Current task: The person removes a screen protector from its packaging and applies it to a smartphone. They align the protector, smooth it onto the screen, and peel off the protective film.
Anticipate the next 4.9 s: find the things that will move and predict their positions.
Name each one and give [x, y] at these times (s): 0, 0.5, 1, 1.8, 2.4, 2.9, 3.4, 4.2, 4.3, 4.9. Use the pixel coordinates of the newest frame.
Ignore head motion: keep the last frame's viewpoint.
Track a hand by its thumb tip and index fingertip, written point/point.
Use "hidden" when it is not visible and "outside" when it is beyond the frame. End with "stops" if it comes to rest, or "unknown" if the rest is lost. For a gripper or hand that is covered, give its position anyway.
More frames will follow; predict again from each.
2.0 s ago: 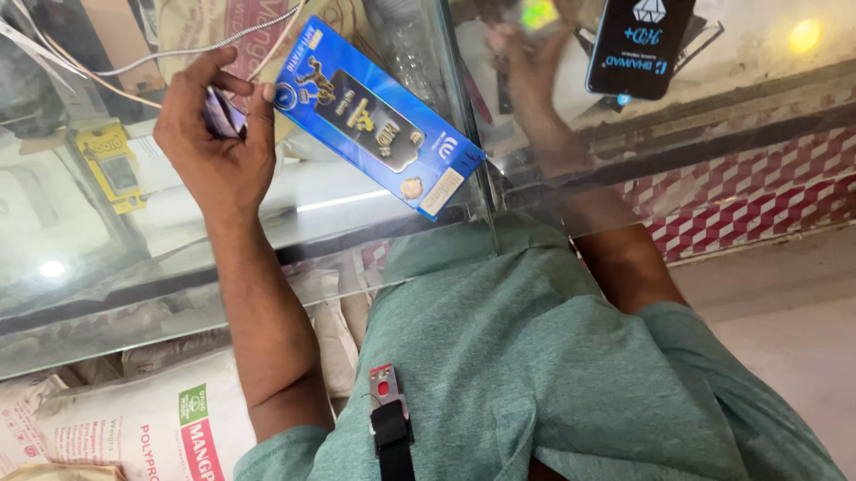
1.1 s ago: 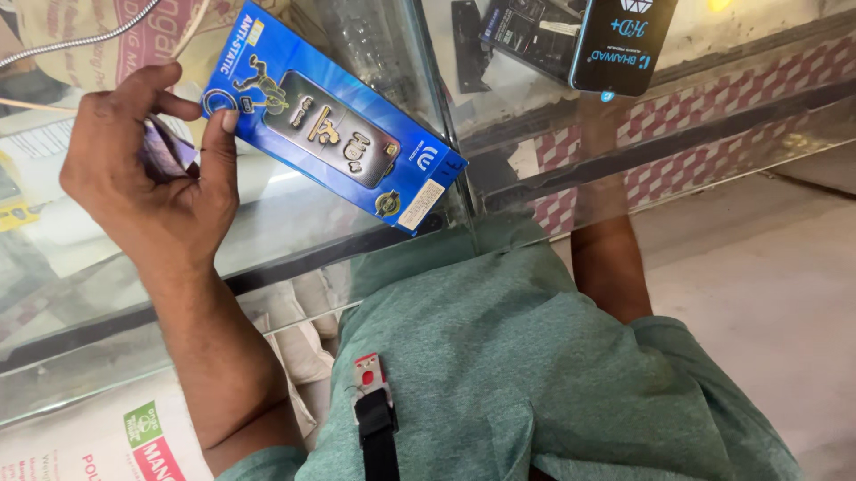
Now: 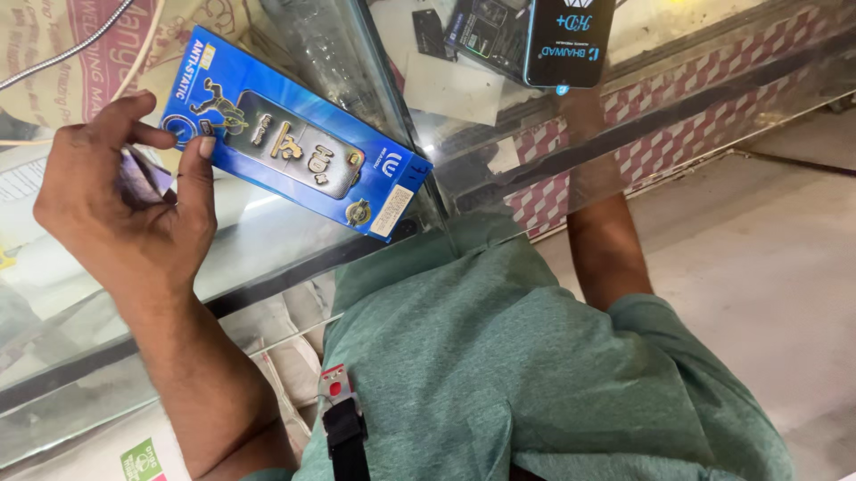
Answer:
blue screen protector box: [294, 136] [316, 131] [295, 152] [242, 166] [243, 162] [245, 179] [232, 190] [301, 235] [359, 221] [516, 134]
black box with white lettering: [488, 33] [485, 36] [494, 64] [439, 52] [470, 52] outside hidden hidden hidden outside
small folded purple paper: [143, 176] [142, 158] [138, 175] [117, 177] [124, 179] [124, 171] [138, 152] [246, 194] [226, 205] [193, 164]
left hand: [197, 157]/[152, 118] [195, 143]/[154, 111] [189, 152]/[144, 116] [178, 149]/[124, 118] [182, 147]/[126, 113] [179, 139]/[118, 106] [196, 139]/[144, 100] [294, 204]/[264, 150] [281, 212]/[250, 155] [241, 149]/[205, 117]
right hand: [545, 53]/[568, 33] [517, 93]/[537, 58] [520, 112]/[550, 64] outside [479, 111]/[507, 31] [440, 24]/outside unknown

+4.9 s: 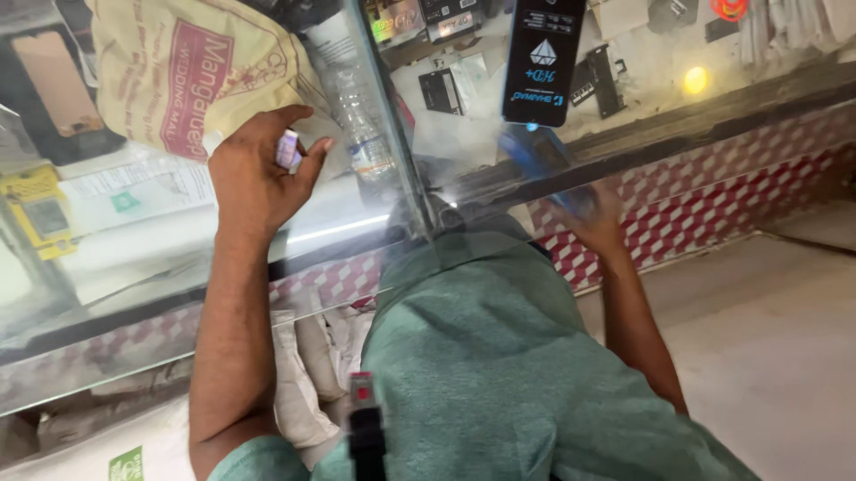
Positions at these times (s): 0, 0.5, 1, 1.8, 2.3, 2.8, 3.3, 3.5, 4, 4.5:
blue screen protector box: [548, 167] outside stops
black Treams box with a man's picture: hidden hidden hidden [590, 178] [661, 270] [721, 274] [719, 238] [744, 183] [649, 90] [599, 126]
small folded purple paper: [289, 150] [283, 140] [264, 132] [229, 138] [210, 101] [615, 159] [769, 232] [766, 151] hidden hidden
left hand: [327, 144]/[307, 114] [307, 117]/[289, 103] [286, 108]/[271, 102] [249, 119]/[237, 114] [242, 78]/[230, 64] [631, 179]/[651, 146] [747, 287]/outside [736, 218]/outside [595, 96]/outside [521, 143]/[523, 77]
right hand: [554, 210]/[577, 168] [438, 56]/[443, 21] [478, 44]/[459, 38] [604, 164]/[589, 153] [649, 230]/[640, 217] [743, 260]/[738, 226] [721, 221]/[704, 199] [747, 222]/[733, 191] [746, 199]/[742, 170] [749, 150]/[774, 129]

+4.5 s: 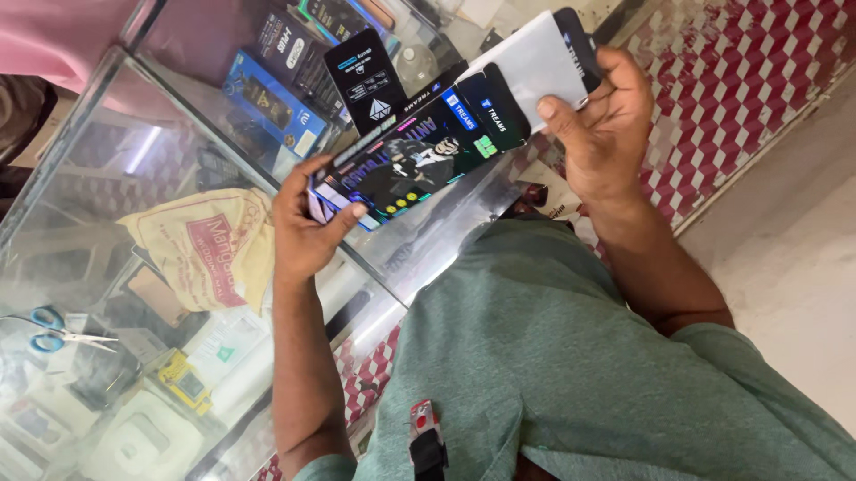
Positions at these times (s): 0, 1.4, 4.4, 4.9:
black Treams box with a man's picture: [401, 163] [460, 170] [321, 71] [321, 71]
smartphone: [368, 83] [368, 83] [392, 90] [387, 103]
clear film printed HD+: [368, 83] [368, 83] [391, 66] [383, 76]
small folded purple paper: hidden [374, 236] [352, 189] [349, 198]
left hand: [365, 206]/[334, 157] [412, 236]/[398, 196] [395, 178]/[342, 138] [393, 185]/[339, 144]
right hand: [545, 99]/[569, 55] [557, 85]/[573, 77] unknown

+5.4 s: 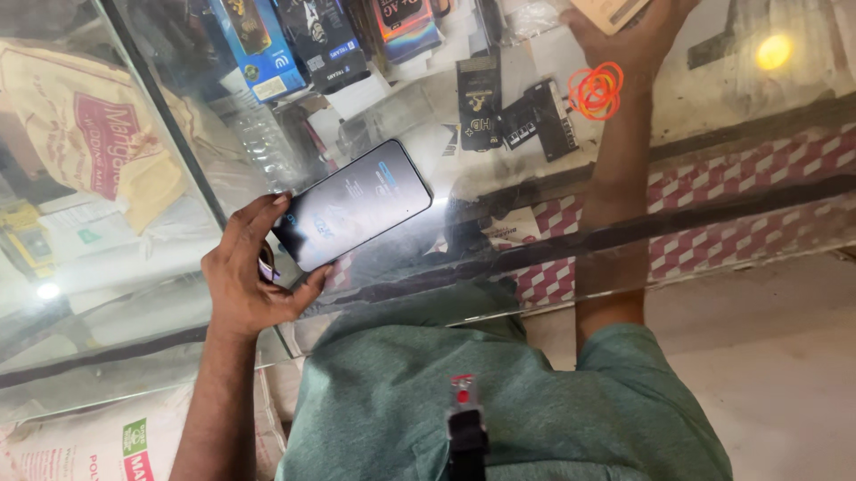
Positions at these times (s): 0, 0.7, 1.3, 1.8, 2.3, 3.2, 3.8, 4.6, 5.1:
smartphone: [353, 204] [395, 208] [421, 211] stops
21D matte ceramic screen protector: [613, 11] [842, 341] [392, 233] [395, 229] [400, 224] [408, 225] [408, 230] stops
clear film printed HD+: [353, 204] [328, 259] hidden hidden hidden hidden hidden hidden hidden
small folded purple paper: [266, 269] [286, 243] [302, 226] [296, 233] [298, 233] [305, 239] [302, 247] [296, 252] [301, 244]
left hand: [328, 261]/[282, 198] [323, 263]/[311, 197] [334, 234]/[314, 198] [333, 239]/[316, 207] [338, 237]/[321, 202] [338, 251]/[322, 203] stops
right hand: [572, 28]/outside [793, 309]/outside [421, 280]/[443, 191] [462, 271]/[490, 195] [469, 265]/[490, 195] [476, 270]/[506, 198] [478, 271]/[504, 202] [477, 281]/[504, 197] [469, 275]/[499, 195]

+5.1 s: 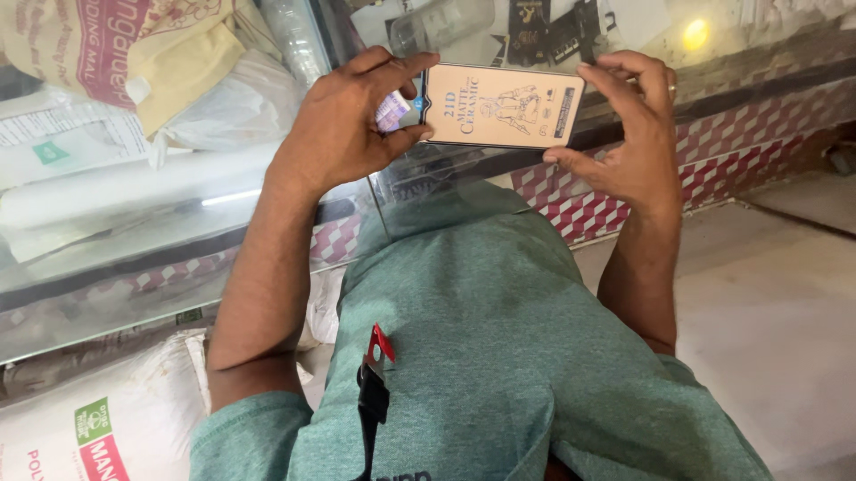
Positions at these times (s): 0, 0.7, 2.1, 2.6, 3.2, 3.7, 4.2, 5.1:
21D matte ceramic screen protector: [503, 107] [515, 89] [514, 80] [510, 69] [544, 90] [512, 115] [519, 107] [576, 83]
clear film printed HD+: hidden [430, 138] [430, 138] [430, 138] [447, 108] [432, 110] [445, 156] [470, 243]
small folded purple paper: [392, 111] [365, 95] [358, 83] [373, 79] [379, 109] [377, 119] [423, 183] [359, 284]
left hand: [423, 133]/[433, 56] [408, 113]/[419, 55] [405, 94]/[416, 60] [427, 92]/[427, 57] [401, 111]/[388, 93] [407, 113]/[396, 109] [441, 173]/[433, 168] [401, 281]/[396, 276]
right hand: [541, 166]/[584, 76] [608, 112]/[644, 70] [606, 108]/[647, 58] [525, 133]/[585, 27] [541, 149]/[597, 60] [536, 160]/[558, 72] [529, 156]/[567, 72] [547, 143]/[602, 56]

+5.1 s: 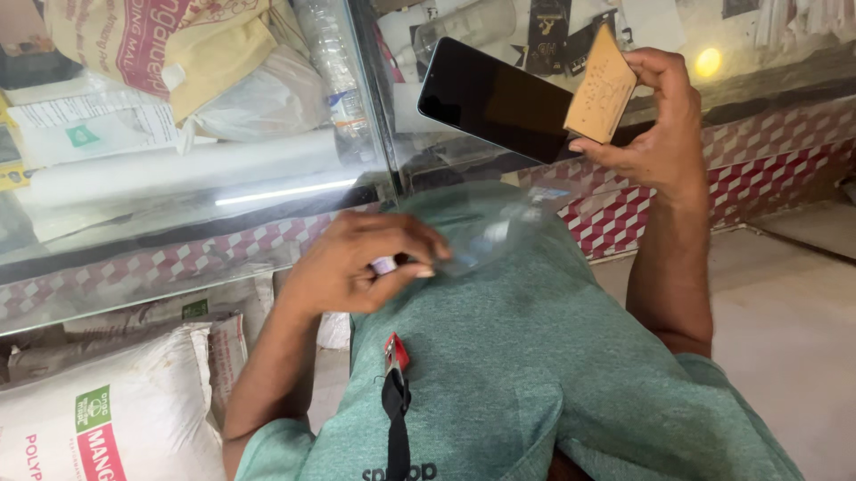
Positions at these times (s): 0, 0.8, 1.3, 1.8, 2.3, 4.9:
21D matte ceramic screen protector: [602, 87] [579, 49] [575, 76] [576, 57] [567, 47] [544, 110]
clear film printed HD+: [498, 230] [340, 221] stops
small folded purple paper: [385, 265] [404, 87] [442, 108] [418, 67] [417, 70] hidden
left hand: [426, 264]/[421, 259] [411, 142]/[426, 35] [465, 156]/[470, 57] [465, 85]/[462, 76] [463, 91]/[470, 79] unknown
right hand: [569, 145]/[628, 62] [569, 135]/[640, 31] [579, 148]/[637, 47] [589, 134]/[635, 17] [589, 123]/[620, 3] [575, 179]/[600, 78]

